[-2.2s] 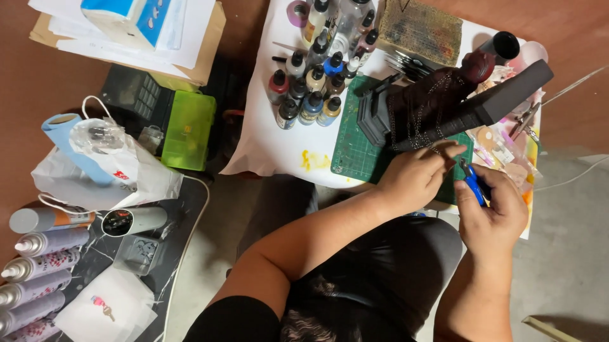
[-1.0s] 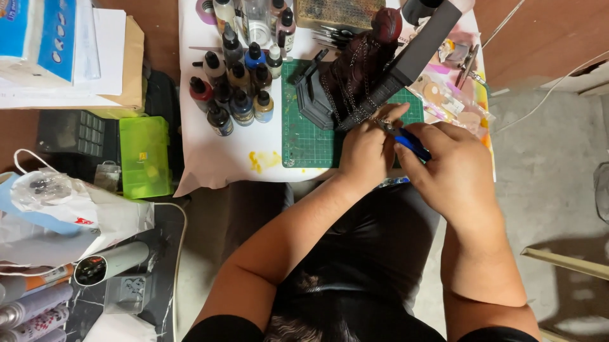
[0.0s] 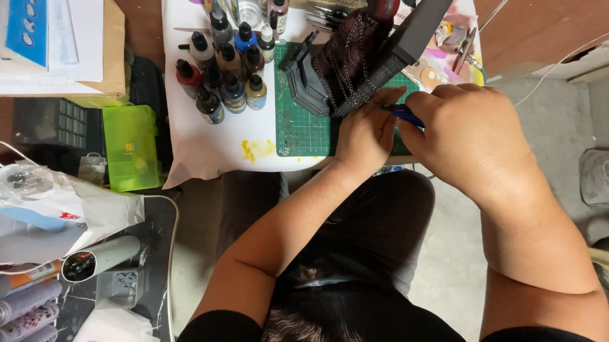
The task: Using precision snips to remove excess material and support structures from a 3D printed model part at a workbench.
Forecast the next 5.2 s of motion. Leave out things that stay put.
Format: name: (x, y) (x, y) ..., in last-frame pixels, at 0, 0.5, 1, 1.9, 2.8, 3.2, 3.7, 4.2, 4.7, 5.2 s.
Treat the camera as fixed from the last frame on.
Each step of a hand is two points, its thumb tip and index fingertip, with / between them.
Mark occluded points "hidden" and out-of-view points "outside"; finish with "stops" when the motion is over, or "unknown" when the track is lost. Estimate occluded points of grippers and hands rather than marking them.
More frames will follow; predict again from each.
blue-handled precision snips: (402, 112) (401, 110) (399, 121) (393, 121) (391, 121) (393, 120) (390, 120) (394, 121) (388, 122) (378, 121)
dark 3D printed model of chained figure with wall: (367, 55) (367, 55) (367, 55) (367, 55) (388, 42) (388, 42) (384, 41) (381, 44) (379, 45) (383, 49)
left hand: (389, 116)/(405, 92) (391, 114)/(404, 92) (393, 120)/(406, 86) (395, 105)/(380, 71) (409, 65)/(411, 29) (406, 67)/(409, 29) (388, 83)/(403, 31) (390, 102)/(384, 68) (380, 87)/(371, 56) (372, 88)/(364, 52)
right hand: (405, 122)/(426, 114) (404, 119)/(425, 114) (387, 130)/(396, 111) (385, 125)/(393, 110) (385, 126)/(386, 113) (387, 126)/(389, 112) (385, 126)/(389, 112) (385, 122)/(393, 111) (380, 123)/(388, 113) (371, 123)/(382, 112)

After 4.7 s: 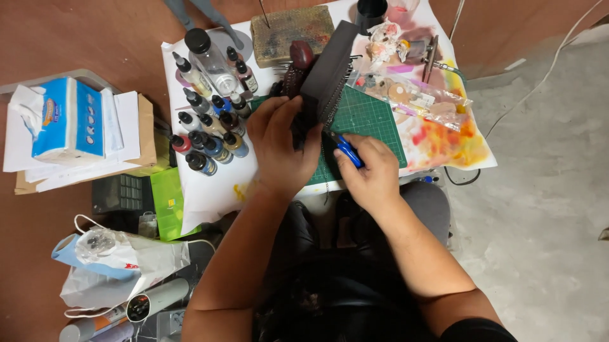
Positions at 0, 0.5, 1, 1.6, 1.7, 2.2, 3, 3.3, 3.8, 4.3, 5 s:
left hand: (319, 123)/(297, 102) (314, 125)/(290, 100) (314, 124)/(291, 102) (314, 126)/(291, 105) (313, 129)/(296, 113) (307, 133)/(314, 133) (312, 136)/(307, 130) (305, 135)/(315, 133) (304, 133)/(321, 130) (328, 132)/(328, 128) (324, 137)/(326, 131)

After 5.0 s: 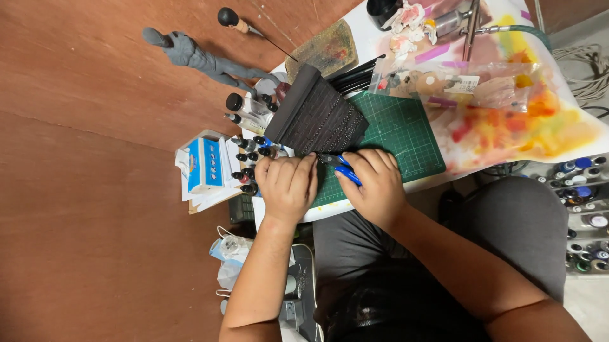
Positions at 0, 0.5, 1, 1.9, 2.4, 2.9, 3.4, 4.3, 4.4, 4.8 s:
left hand: (314, 161)/(314, 156) (313, 161)/(314, 155) (313, 160)/(313, 156) (314, 159)/(315, 156) (317, 161)/(316, 156) (297, 130)/(285, 107) stops

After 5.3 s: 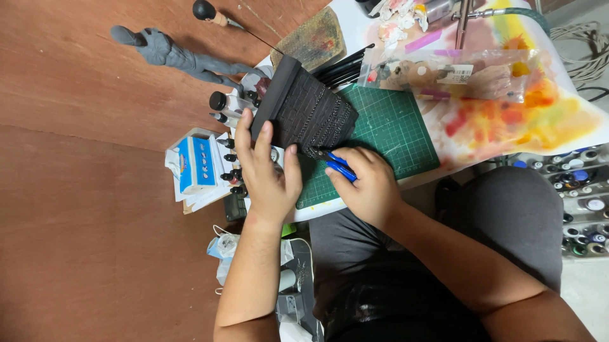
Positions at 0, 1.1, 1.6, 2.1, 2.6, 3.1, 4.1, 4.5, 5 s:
left hand: (289, 145)/(267, 120) (308, 163)/(304, 156) stops

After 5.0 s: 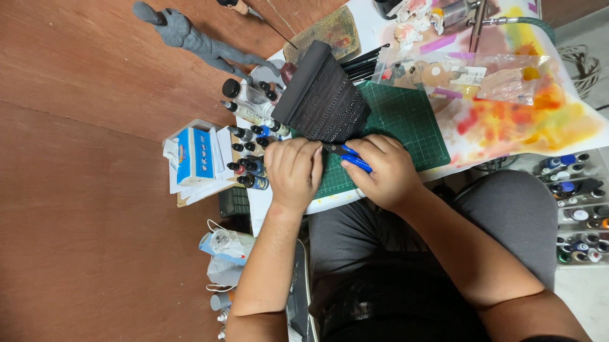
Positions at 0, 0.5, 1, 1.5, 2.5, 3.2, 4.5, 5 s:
blue-handled precision snips: (350, 156) (355, 153) (359, 150) (357, 145) (350, 156) (359, 157) (375, 145) (378, 143)
dark 3D printed model of chained figure with wall: (321, 95) (328, 89) (323, 90) (323, 90) (323, 90) (326, 83) (326, 83) (310, 99)
left hand: (319, 147)/(320, 143) (317, 128)/(277, 112) (308, 126)/(272, 109) (306, 128)/(269, 110) (312, 126)/(294, 111) (326, 131)/(333, 128) (329, 134)/(333, 126) (320, 145)/(312, 136)
right hand: (346, 159)/(345, 144) (351, 157)/(349, 142) (353, 153)/(354, 139) (349, 149)/(349, 135) (346, 161)/(342, 147) (356, 165)/(351, 149) (371, 152)/(367, 137) (375, 151)/(373, 134)

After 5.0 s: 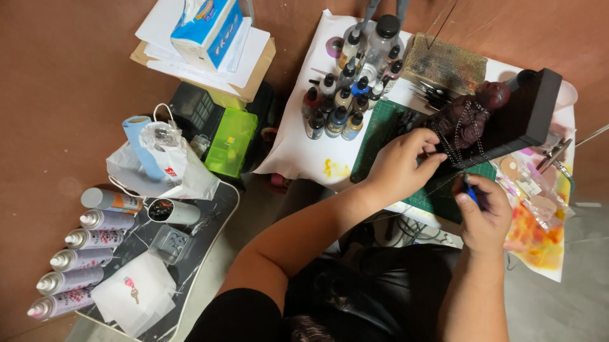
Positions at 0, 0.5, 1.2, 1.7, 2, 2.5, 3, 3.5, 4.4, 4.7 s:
blue-handled precision snips: (469, 191) (489, 209) (494, 210) (493, 204) (487, 202) (480, 205) (468, 204) (463, 194) (458, 185) (469, 186)
dark 3D printed model of chained figure with wall: (485, 122) (479, 128) (474, 130) (472, 133) (474, 136) (471, 133) (461, 135) (464, 128) (463, 123) (463, 123)
left hand: (442, 159)/(434, 144) (427, 164)/(418, 115) (422, 161)/(420, 129) (419, 164)/(417, 129) (423, 167)/(421, 124) (427, 164)/(423, 127) (426, 152)/(438, 121) (426, 137)/(450, 107) (437, 132)/(451, 102) (438, 133)/(450, 104)
right hand: (461, 194)/(470, 181) (485, 220)/(494, 205) (491, 221)/(501, 207) (486, 211)/(496, 197) (482, 210)/(488, 195) (472, 210)/(480, 195) (457, 207)/(464, 192) (453, 192)/(458, 180) (452, 188)/(451, 174) (466, 187)/(462, 175)

